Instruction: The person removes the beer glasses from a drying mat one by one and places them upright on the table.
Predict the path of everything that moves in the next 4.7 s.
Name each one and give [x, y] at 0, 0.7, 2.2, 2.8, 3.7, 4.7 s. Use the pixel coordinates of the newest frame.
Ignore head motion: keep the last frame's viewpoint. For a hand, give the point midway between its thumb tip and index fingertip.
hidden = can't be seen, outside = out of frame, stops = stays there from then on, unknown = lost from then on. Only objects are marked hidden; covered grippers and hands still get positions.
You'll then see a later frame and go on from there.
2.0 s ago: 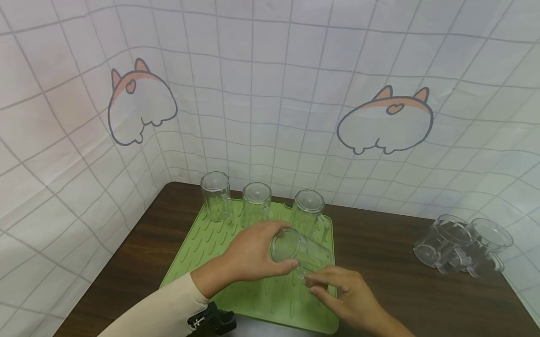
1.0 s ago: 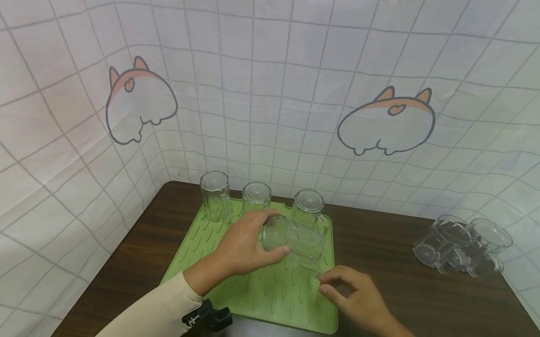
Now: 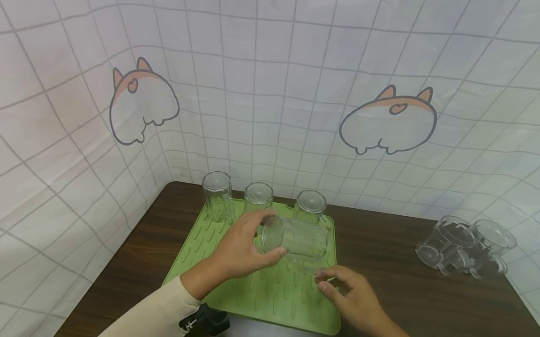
clear glass beer mug: [294, 238] [304, 238] [308, 243] [308, 245] [305, 245] [310, 245]
left hand: [280, 228] [280, 236] [287, 254] [291, 255] [295, 259] [296, 255]
right hand: [314, 276] [323, 271] [326, 268] [320, 270] [310, 275] [313, 280]

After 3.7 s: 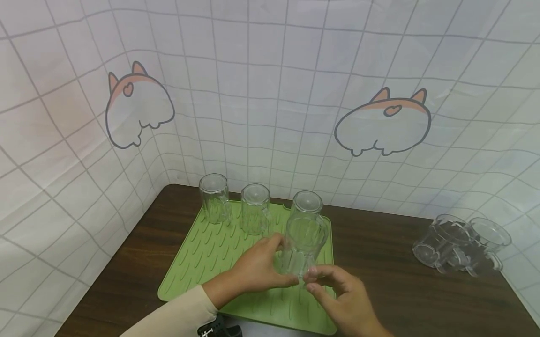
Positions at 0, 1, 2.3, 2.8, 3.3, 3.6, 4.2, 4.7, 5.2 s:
clear glass beer mug: [302, 245] [306, 246] [338, 239] [347, 238] [359, 238] [366, 235] [377, 231] [388, 229] [394, 231]
left hand: [292, 260] [293, 256] [255, 255] [232, 252] [217, 255] [211, 259] [202, 263] [196, 269] [190, 271]
right hand: [306, 276] [309, 280] [340, 273] [350, 273] [360, 270] [367, 267] [379, 261] [388, 258] [393, 257]

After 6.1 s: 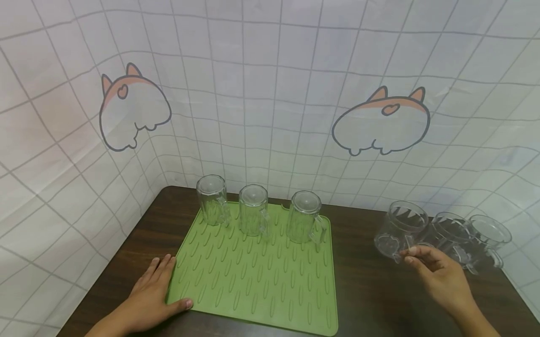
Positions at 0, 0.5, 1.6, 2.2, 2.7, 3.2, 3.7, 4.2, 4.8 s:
clear glass beer mug: [400, 230] [406, 232] stops
right hand: [399, 252] [404, 253] [409, 253] [407, 255] [413, 254] [427, 242] [390, 233] [362, 229] [342, 225]

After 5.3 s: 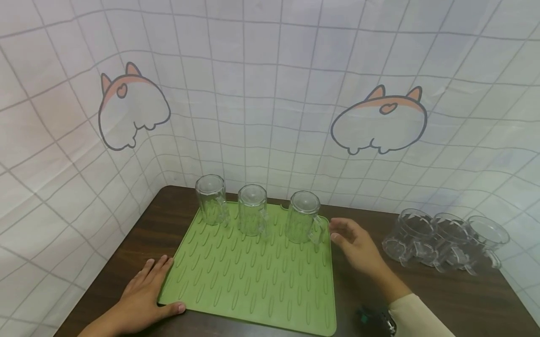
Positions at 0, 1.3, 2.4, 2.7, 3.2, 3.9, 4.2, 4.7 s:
clear glass beer mug: [302, 216] [302, 217] [306, 225] [307, 229] [311, 233] [315, 237] stops
right hand: [328, 225] [314, 232] [318, 243] [321, 247] [325, 254] [327, 259] stops

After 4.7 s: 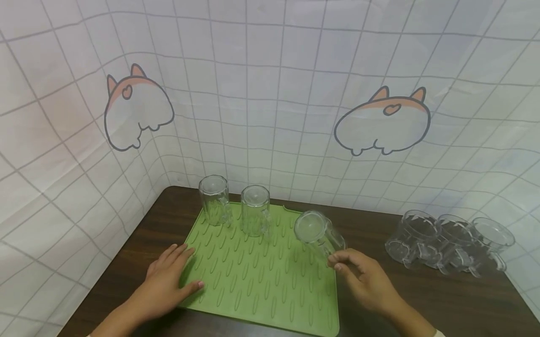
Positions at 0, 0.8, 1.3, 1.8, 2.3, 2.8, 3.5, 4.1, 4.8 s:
clear glass beer mug: [319, 237] [319, 239] [317, 239] [315, 242] [314, 243] [313, 244] [309, 246] [306, 247] [305, 247]
left hand: [203, 261] [238, 244] [245, 242] [257, 243] [269, 242] [275, 241] [285, 240] [292, 240] [295, 242]
right hand: [330, 261] [328, 263] [326, 265] [325, 267] [322, 268] [319, 270] [317, 273] stops

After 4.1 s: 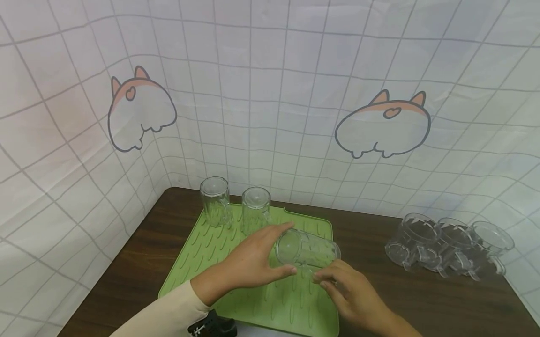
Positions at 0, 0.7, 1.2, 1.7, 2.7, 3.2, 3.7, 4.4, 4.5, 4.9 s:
clear glass beer mug: [307, 249] [306, 250] [306, 245] [302, 239] [305, 233] [307, 234] [307, 237] stops
left hand: [293, 242] [296, 244] [291, 243] [285, 239] [283, 236] [283, 241] [282, 245] [284, 250] stops
right hand: [315, 276] [313, 276] [317, 270] [325, 260] [324, 259] [326, 258] [326, 258] [323, 261] [323, 260] [318, 263]

